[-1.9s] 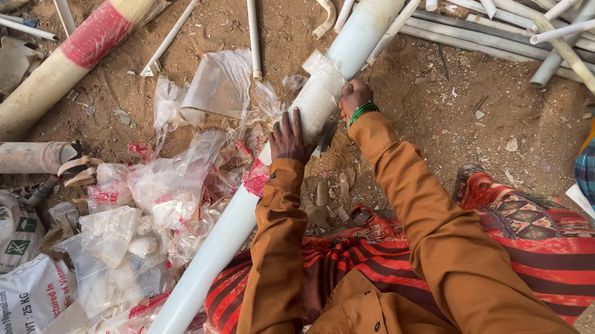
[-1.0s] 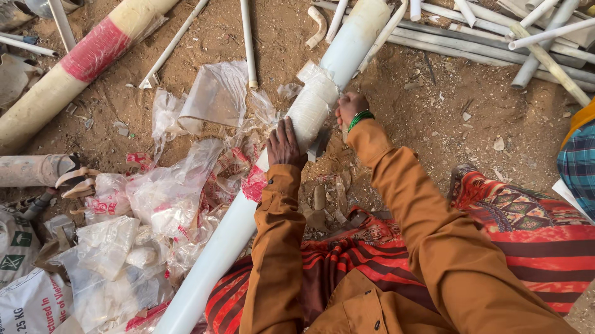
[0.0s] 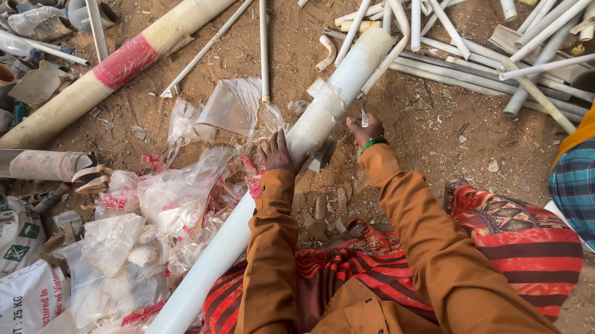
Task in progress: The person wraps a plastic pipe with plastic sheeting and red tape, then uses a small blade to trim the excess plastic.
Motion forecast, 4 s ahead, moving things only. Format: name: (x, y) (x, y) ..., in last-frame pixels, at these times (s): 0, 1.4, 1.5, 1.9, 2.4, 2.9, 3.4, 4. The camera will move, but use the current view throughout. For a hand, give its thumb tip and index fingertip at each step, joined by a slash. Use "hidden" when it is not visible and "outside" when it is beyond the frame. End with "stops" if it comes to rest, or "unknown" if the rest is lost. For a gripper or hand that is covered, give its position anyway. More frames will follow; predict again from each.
long pale blue pipe with red tape band: (249, 210) (247, 220) (246, 217) (245, 238) (250, 234) (260, 221) (256, 227) (229, 246)
left hand: (311, 152)/(279, 125) (304, 174)/(278, 147) (296, 182)/(273, 158) (268, 190)/(259, 176) (267, 188)/(262, 178) (259, 216)/(277, 215) (249, 242)/(253, 227) (236, 241)/(235, 233)
right hand: (349, 119)/(359, 120) (359, 160)/(360, 168) (357, 164)/(353, 170) (309, 195)/(303, 183) (303, 180)/(303, 172) (313, 164)/(295, 142) (315, 174)/(279, 158) (332, 205)/(304, 180)

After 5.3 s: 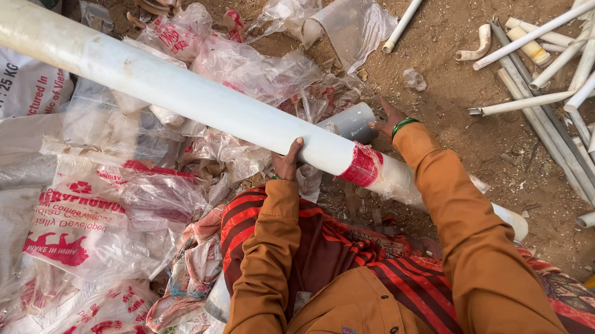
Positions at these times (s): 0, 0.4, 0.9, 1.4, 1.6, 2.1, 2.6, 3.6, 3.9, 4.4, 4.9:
long pale blue pipe with red tape band: (256, 122) (265, 101) (288, 91) (306, 101) (300, 103) (299, 104) (330, 106) (334, 78) (329, 78) (317, 84) (319, 107)
short gray pipe piece: (349, 124) (360, 119) (360, 119) (360, 119) (360, 119) (360, 119) (360, 119) (302, 93) (294, 92) stops
small metal blade: hidden hidden hidden (444, 188) (439, 190) (434, 205) hidden hidden hidden hidden hidden
left hand: (299, 140)/(288, 132) (313, 119)/(297, 119) (361, 178)/(343, 125) (386, 175)/(357, 128) (379, 165)/(327, 128) (343, 133)/(323, 131) (351, 148)/(336, 148) (299, 88)/(300, 89) (290, 99)/(273, 107) (370, 142)/(356, 132) (364, 152)/(322, 144)
right hand: (370, 126)/(382, 97) (395, 175)/(402, 149) (396, 173)/(425, 146) (439, 188)/(445, 178) (436, 195)/(445, 185) (420, 202)/(433, 195) (422, 219)/(444, 200) (412, 223)/(431, 185) (414, 216)/(431, 180) (410, 230)/(427, 192) (410, 227)/(418, 196)

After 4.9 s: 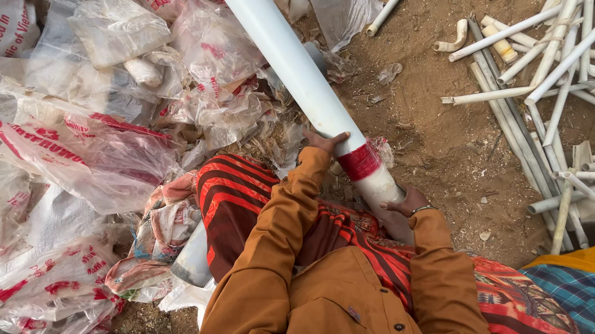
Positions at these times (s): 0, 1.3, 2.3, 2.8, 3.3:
long pale blue pipe with red tape band: (307, 85) (288, 86) (287, 88) (297, 91) (284, 87)
left hand: (347, 133)/(305, 124) (330, 115)/(281, 87) (328, 106)/(309, 86) (331, 106)/(314, 87) (326, 107)/(308, 86)
right hand: (381, 208)/(390, 181) (355, 147)/(352, 138) (349, 138)/(344, 132) (362, 157)/(361, 153) (334, 131)/(339, 129)

